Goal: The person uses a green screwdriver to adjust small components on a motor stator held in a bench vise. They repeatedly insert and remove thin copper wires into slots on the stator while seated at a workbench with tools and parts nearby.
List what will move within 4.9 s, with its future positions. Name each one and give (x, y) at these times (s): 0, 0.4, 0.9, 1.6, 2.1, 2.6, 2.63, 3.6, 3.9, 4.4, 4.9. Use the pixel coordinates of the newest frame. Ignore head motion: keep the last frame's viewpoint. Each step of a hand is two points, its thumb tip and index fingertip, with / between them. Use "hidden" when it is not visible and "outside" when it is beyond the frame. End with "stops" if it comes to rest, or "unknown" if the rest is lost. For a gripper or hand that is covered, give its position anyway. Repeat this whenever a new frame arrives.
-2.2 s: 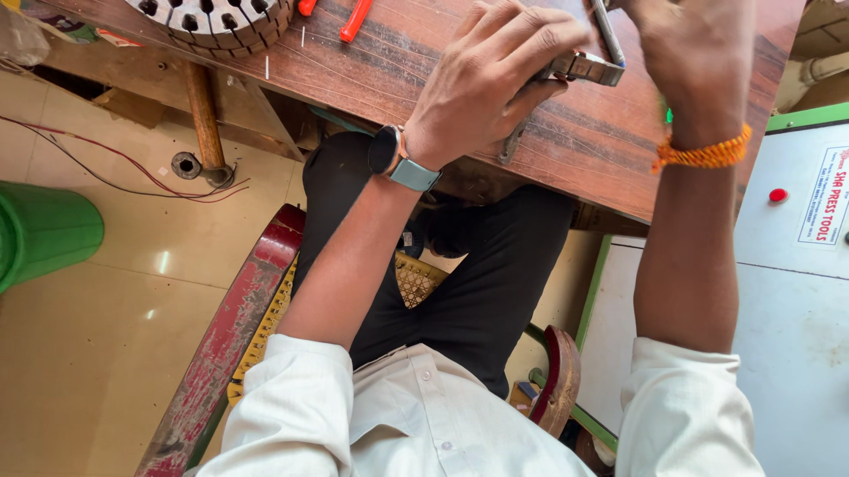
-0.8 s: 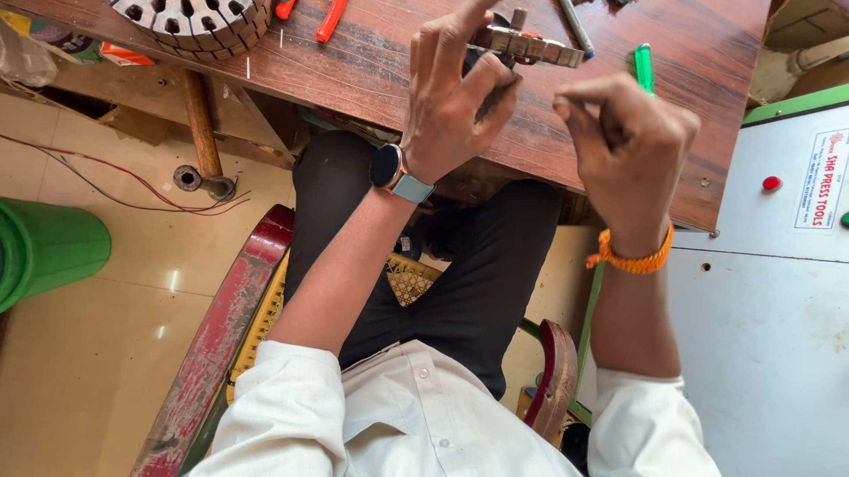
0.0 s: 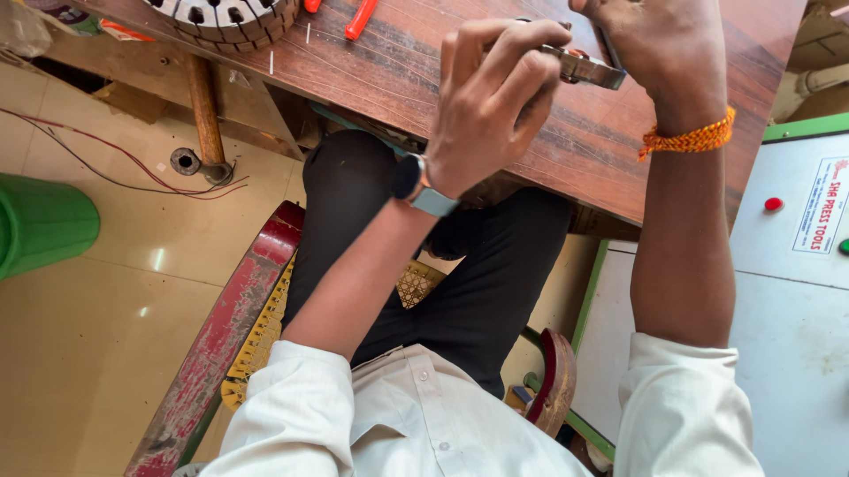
small slotted metal stator with white insulation: (578, 66) (575, 67) (572, 66) (569, 63) (547, 54) (557, 59) (557, 58) (565, 70) (561, 72) (553, 64) (553, 67)
thin copper wire: hidden hidden (593, 90) (551, 141) (577, 50) (583, 57) (584, 57) (596, 69) (583, 90) (539, 114) (552, 134)
left hand: (560, 85)/(556, 72) (563, 89)/(606, 16) (554, 87)/(591, 41) (559, 106)/(543, 106) (549, 83)/(531, 83) (557, 85)/(537, 91) (556, 84)/(537, 88) (547, 89)/(575, 39) (544, 90)/(572, 43) (542, 91)/(578, 62) (542, 122)/(551, 119)

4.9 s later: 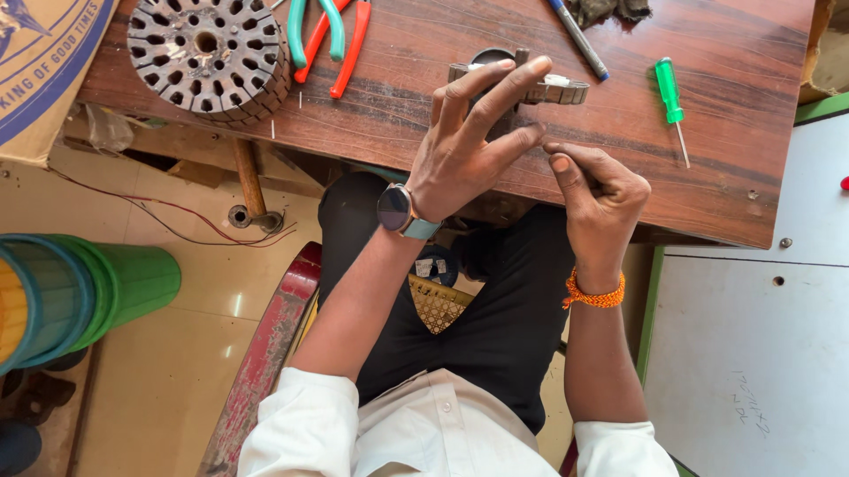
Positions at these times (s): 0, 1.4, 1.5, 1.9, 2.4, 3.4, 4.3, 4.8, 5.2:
small slotted metal stator with white insulation: (528, 87) (548, 89) (551, 90) (544, 93) (543, 91) (526, 81) (542, 87) (539, 81) (532, 80)
thin copper wire: (544, 148) hidden hidden (586, 87) hidden hidden (581, 90) (563, 119) (550, 140)
left hand: (528, 140)/(535, 136) (542, 114)/(541, 77) (550, 106)/(559, 60) (540, 107)/(540, 68) (538, 112)/(541, 63) (525, 102)/(509, 106) (538, 108)/(535, 62) (510, 107)/(550, 106) (528, 111)/(510, 108)

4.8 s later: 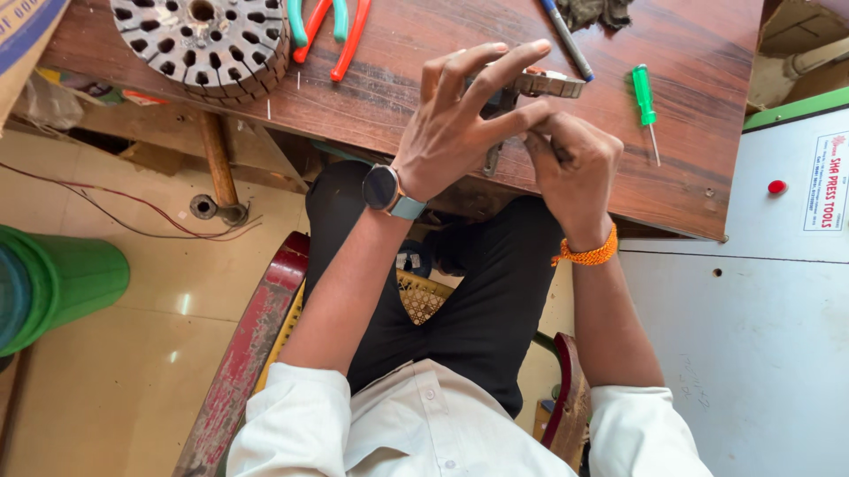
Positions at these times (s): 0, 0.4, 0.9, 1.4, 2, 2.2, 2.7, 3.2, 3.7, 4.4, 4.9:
thin copper wire: (556, 119) (543, 138) hidden hidden (539, 119) (520, 116) (509, 124) (511, 132) (522, 142) (545, 62) hidden
left hand: (503, 105)/(543, 106) (521, 110)/(506, 106) (519, 98)/(504, 103) (538, 102)/(555, 43) (525, 103)/(546, 58) (515, 97)/(541, 56) (514, 96)/(527, 54) (524, 106)/(534, 45) (523, 118)/(534, 112) (528, 101)/(509, 104) (532, 102)/(510, 109)
right hand: (523, 126)/(531, 123) (550, 136)/(555, 133) (567, 37)/(573, 40) (568, 9)/(577, 22) (550, 115)/(553, 117) (532, 118)/(532, 114) (515, 126)/(520, 126) (523, 135)/(527, 131) (533, 147)/(532, 140) (560, 50)/(569, 52) (546, 29)/(559, 33)

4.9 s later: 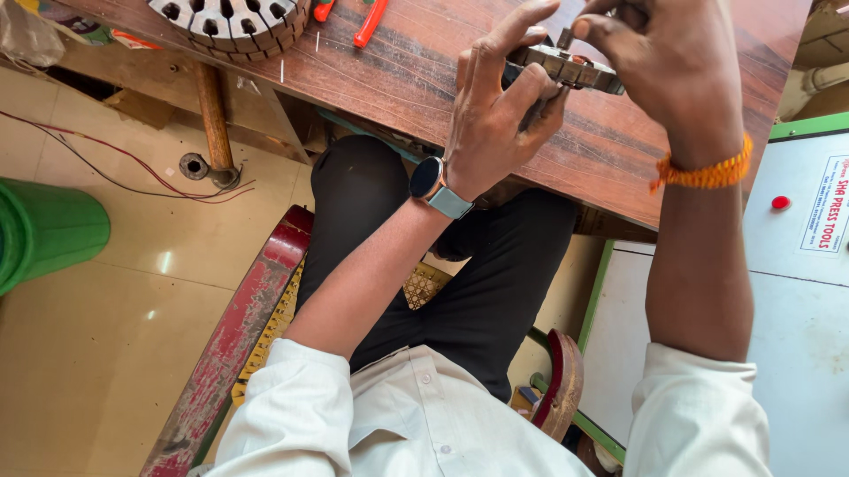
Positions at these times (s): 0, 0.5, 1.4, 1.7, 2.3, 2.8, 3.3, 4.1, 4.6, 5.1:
small slotted metal stator with white insulation: (562, 68) (579, 75) (571, 68) (554, 62) (567, 67) (582, 74) (586, 73) (564, 61) (585, 68) (585, 73)
thin copper wire: hidden hidden (551, 138) (596, 74) hidden hidden hidden (599, 49) (614, 67) (628, 84)
left hand: (564, 93)/(540, 98) (577, 95)/(592, 40) (546, 104)/(544, 104) (549, 85)/(534, 85) (562, 88)/(541, 93) (572, 94)/(591, 37) (564, 82)/(590, 47) (553, 81)/(531, 85) (577, 92)/(565, 76) (575, 90)/(594, 47)
right hand: (589, 15)/(603, 20) (636, 25)/(649, 25) (560, 141)/(564, 133) (608, 72)/(620, 75) outside/(617, 16) (648, 40)/(658, 41) (565, 114)/(566, 110) (619, 42)/(623, 42) (591, 14)/(592, 7) (635, 79)/(647, 76)

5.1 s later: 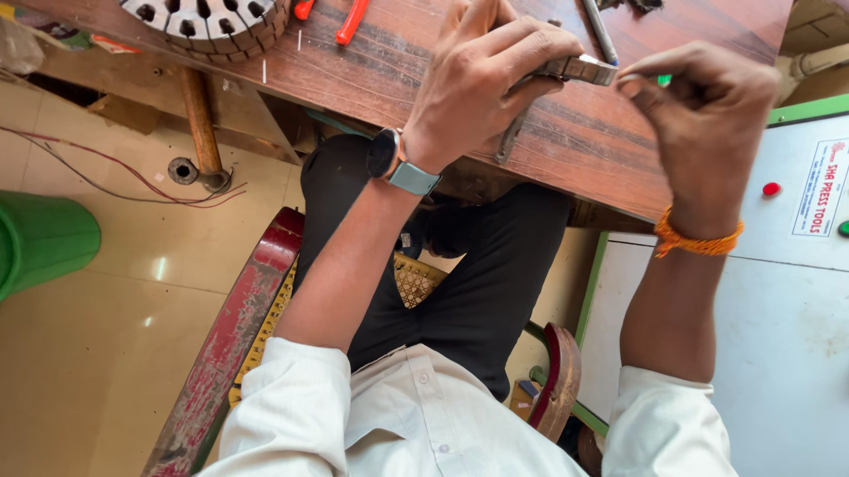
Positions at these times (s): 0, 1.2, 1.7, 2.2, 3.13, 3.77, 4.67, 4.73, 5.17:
small slotted metal stator with white insulation: (570, 69) (550, 56) (555, 59) (554, 73) (528, 61) (503, 56) (545, 65) stops
thin copper wire: (613, 78) hidden hidden hidden (524, 134) (556, 57) hidden hidden hidden
left hand: (561, 86)/(578, 42) (537, 81)/(520, 81) (534, 78)/(523, 82) (528, 85)/(554, 50) (511, 96)/(517, 89) (506, 83)/(488, 86) (533, 90)/(548, 21) (533, 89)/(550, 21) (533, 88)/(550, 42)
right hand: (620, 73)/(631, 70) (590, 74)/(605, 76) (581, 4)/(604, 17) (598, 75)/(607, 83) (531, 139)/(538, 134) (568, 60)/(576, 55) unknown

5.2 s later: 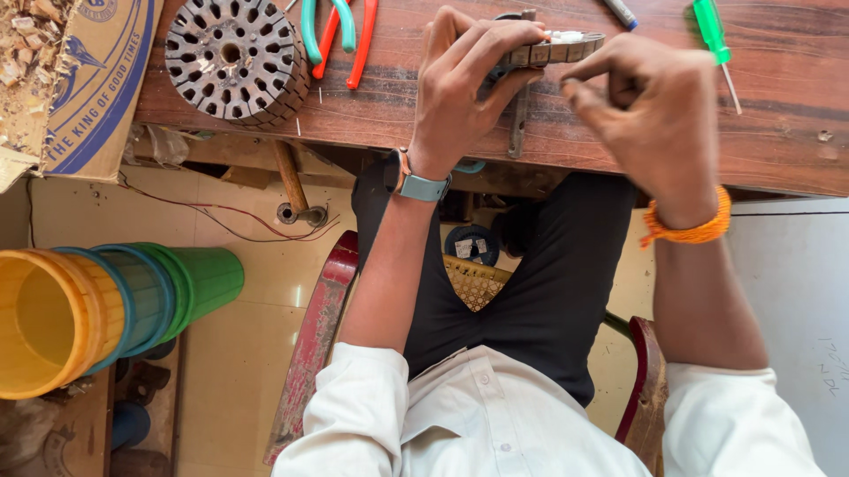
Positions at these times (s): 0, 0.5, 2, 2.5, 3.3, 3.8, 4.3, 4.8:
small slotted metal stator with white insulation: (547, 50) (533, 47) (554, 49) (554, 47) (548, 42) (553, 38) (567, 40) (557, 43)
left hand: (541, 75)/(537, 29) (533, 80)/(515, 78) (550, 69)/(535, 17) (543, 66)/(543, 21) (534, 75)/(514, 79) (544, 64)/(526, 69) (557, 64)/(549, 19) (556, 62)/(542, 1)
right hand: (564, 83)/(569, 77) (561, 102)/(566, 99) unknown

